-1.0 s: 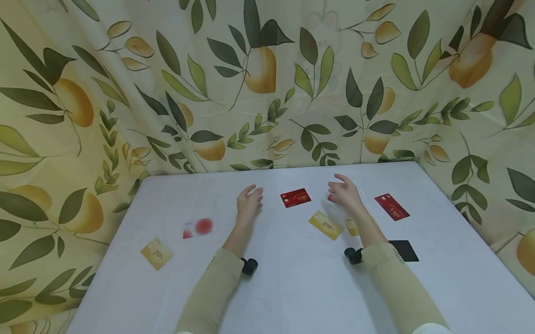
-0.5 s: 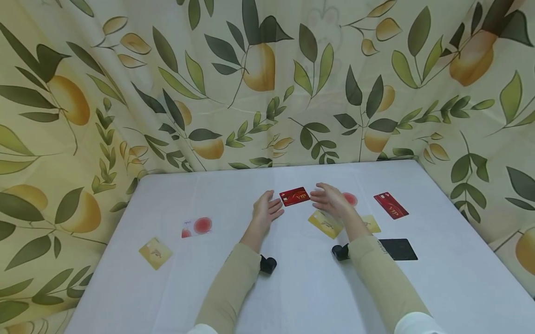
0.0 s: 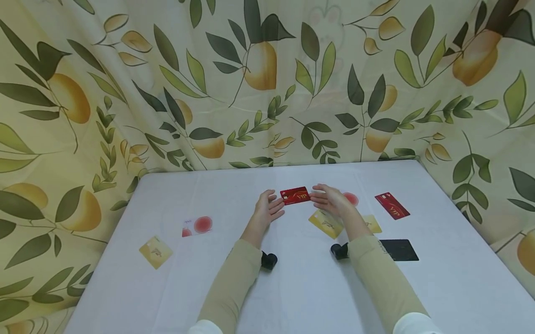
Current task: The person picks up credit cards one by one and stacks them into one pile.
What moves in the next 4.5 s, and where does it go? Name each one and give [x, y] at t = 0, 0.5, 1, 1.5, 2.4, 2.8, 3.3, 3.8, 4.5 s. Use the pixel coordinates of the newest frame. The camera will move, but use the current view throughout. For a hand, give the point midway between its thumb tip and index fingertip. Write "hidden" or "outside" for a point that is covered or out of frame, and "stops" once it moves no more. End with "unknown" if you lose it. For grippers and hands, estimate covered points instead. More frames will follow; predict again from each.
red VIP card: [295, 196] [296, 196] [295, 198] [297, 199] [287, 201] [281, 209] [275, 219] stops
left hand: [285, 193] [286, 192] [284, 193] [288, 194] [284, 200] [278, 209] [271, 219] stops
right hand: [325, 186] [326, 185] [326, 188] [324, 194] [313, 201] [306, 209] [299, 218] stops

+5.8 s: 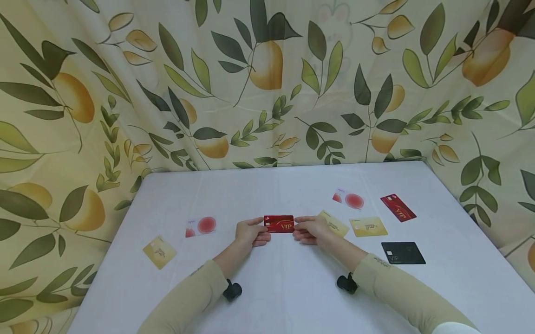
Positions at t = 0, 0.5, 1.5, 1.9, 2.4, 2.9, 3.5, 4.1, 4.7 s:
left hand: [274, 222] [283, 216] [320, 206] [322, 206] [321, 207] [322, 206] [326, 209] [327, 211] [326, 213]
right hand: [304, 221] [326, 221] [367, 227] [366, 227] [365, 225] [366, 225] [366, 225] [362, 225] [357, 221]

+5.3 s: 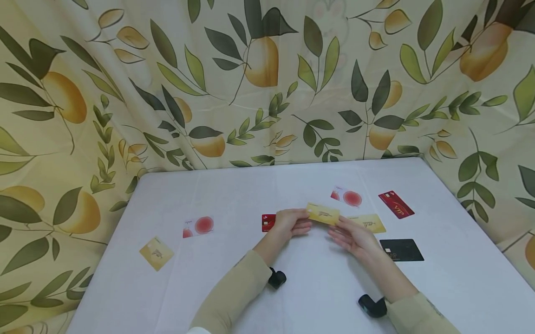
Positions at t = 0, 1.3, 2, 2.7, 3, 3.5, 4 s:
gold VIP card: [323, 214] [289, 220] [279, 219] stops
left hand: [318, 211] [286, 220] [276, 222] stops
right hand: [348, 217] [314, 220] [302, 220] stops

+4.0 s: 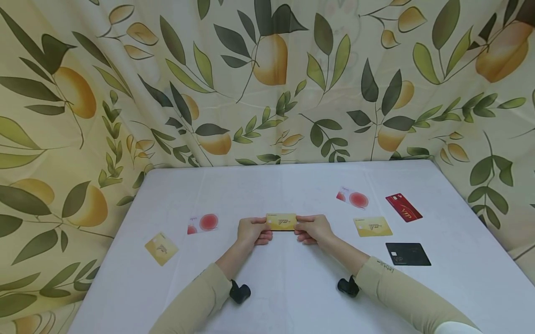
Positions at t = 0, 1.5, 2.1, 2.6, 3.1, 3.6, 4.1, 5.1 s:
left hand: [279, 223] [278, 224] [274, 220] [289, 221] [319, 224] [341, 223] [352, 220] [364, 221]
right hand: [304, 222] [304, 222] [312, 219] [337, 215] [366, 215] [392, 213] [409, 215] [406, 216]

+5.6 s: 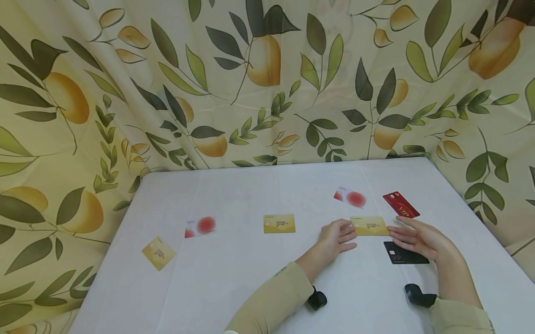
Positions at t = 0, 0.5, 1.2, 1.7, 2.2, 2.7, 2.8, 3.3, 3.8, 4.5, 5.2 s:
gold VIP card: [369, 225] [368, 226] [368, 227] [363, 226] [361, 223] [350, 216] [346, 215] [328, 214] [309, 216] [289, 219] [279, 221]
left hand: [359, 221] [356, 220] [354, 219] [354, 218] [354, 219] [343, 213] [340, 213] [322, 213] [304, 216] [285, 221] [276, 223]
right hand: [403, 214] [406, 216] [405, 217] [399, 221] [392, 220] [375, 215] [374, 214] [354, 214] [334, 216] [313, 218] [303, 219]

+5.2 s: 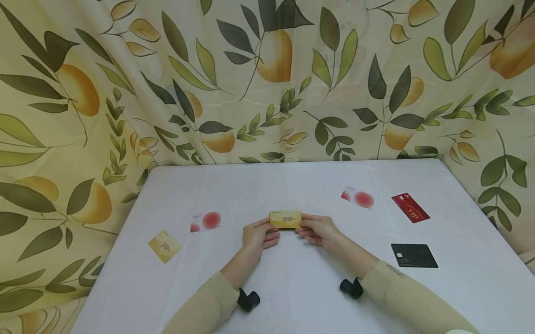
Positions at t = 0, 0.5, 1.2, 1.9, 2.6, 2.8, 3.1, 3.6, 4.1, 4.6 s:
left hand: [282, 221] [280, 222] [281, 222] [281, 223] [281, 223] [280, 222] [281, 221] [287, 220] [329, 231] [356, 237]
right hand: [309, 218] [309, 217] [307, 219] [307, 219] [307, 219] [307, 220] [309, 218] [343, 223] [389, 228] [433, 237]

